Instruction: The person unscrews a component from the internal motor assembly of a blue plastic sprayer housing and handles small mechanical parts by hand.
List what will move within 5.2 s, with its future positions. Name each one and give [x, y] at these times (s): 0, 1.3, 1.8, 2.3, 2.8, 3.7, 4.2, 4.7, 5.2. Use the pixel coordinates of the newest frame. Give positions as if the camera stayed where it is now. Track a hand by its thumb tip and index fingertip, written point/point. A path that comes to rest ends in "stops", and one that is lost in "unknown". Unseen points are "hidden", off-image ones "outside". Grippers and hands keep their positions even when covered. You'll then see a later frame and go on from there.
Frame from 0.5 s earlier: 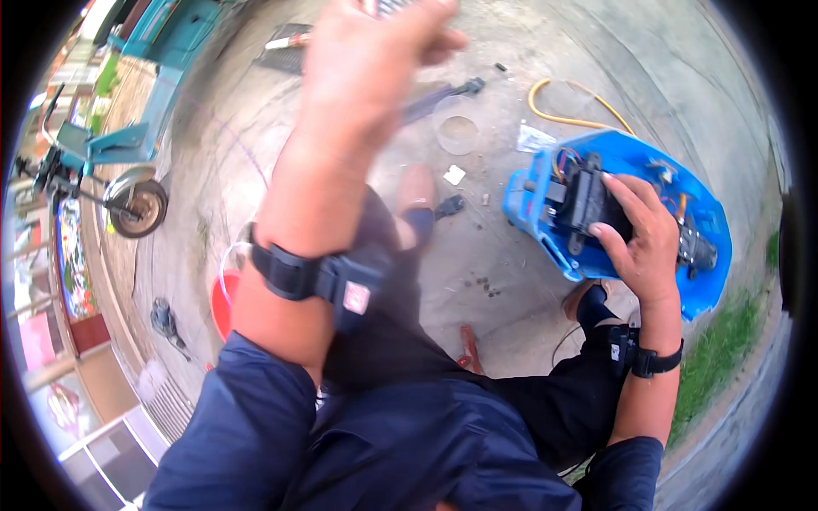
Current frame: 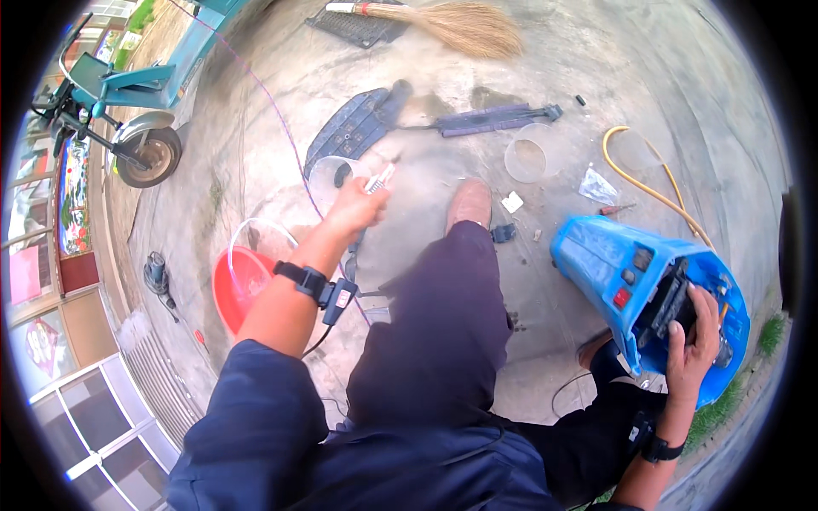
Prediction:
red and white flag-pattern screwdriver: [381, 180] [435, 144] [438, 146] [410, 154] [430, 143] [430, 141] [421, 122] [425, 127] [445, 136]
left hand: [390, 190]/[382, 190] [436, 157]/[425, 146] [437, 160]/[426, 146] [414, 168]/[406, 156] [429, 154]/[416, 143] [430, 152]/[416, 140] [418, 137]/[406, 120] [440, 136]/[420, 125] [442, 144]/[441, 133]
right hand: [672, 322]/[693, 288] [683, 337]/[701, 304] [680, 336]/[699, 303] [677, 326]/[693, 293] [677, 330]/[695, 298] [677, 330]/[694, 297] [672, 318]/[690, 287] [672, 326]/[689, 295] [678, 339]/[694, 306]

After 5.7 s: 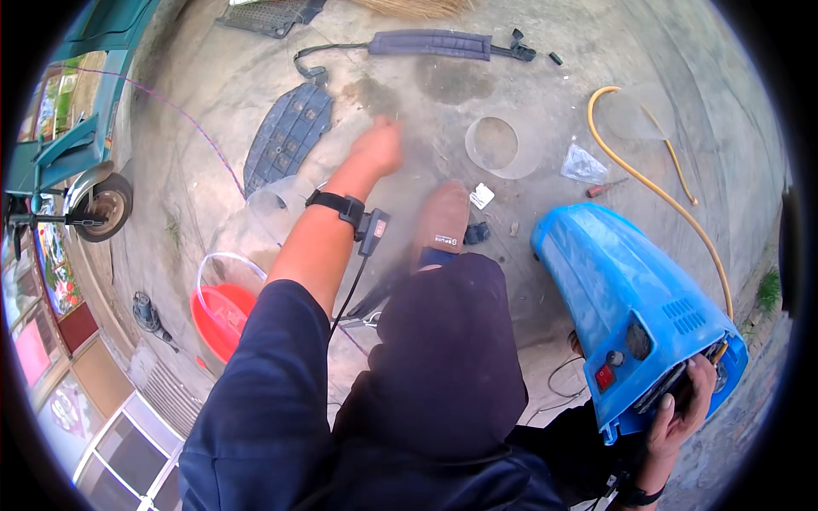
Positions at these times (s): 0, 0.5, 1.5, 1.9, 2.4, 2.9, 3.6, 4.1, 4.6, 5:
red and white flag-pattern screwdriver: [364, 145] [342, 161] [453, 113] [673, 500] [644, 439] [643, 431] [728, 320] [731, 322] [727, 286] [727, 283]
small metal screw: hidden hidden hidden hidden [690, 421] [697, 408] [688, 380] [688, 375] [696, 369] [704, 361]
left hand: [387, 152]/[397, 128] [393, 145]/[400, 127] [472, 132]/[474, 115] unknown
right hand: [667, 399]/[695, 360] [668, 395]/[694, 357] [674, 360]/[696, 326] [684, 384]/[710, 355] [688, 422]/[691, 400] [688, 419]/[705, 392] [685, 390]/[690, 369] [685, 387]/[687, 364] [695, 382]/[693, 360] [702, 374]/[700, 352]

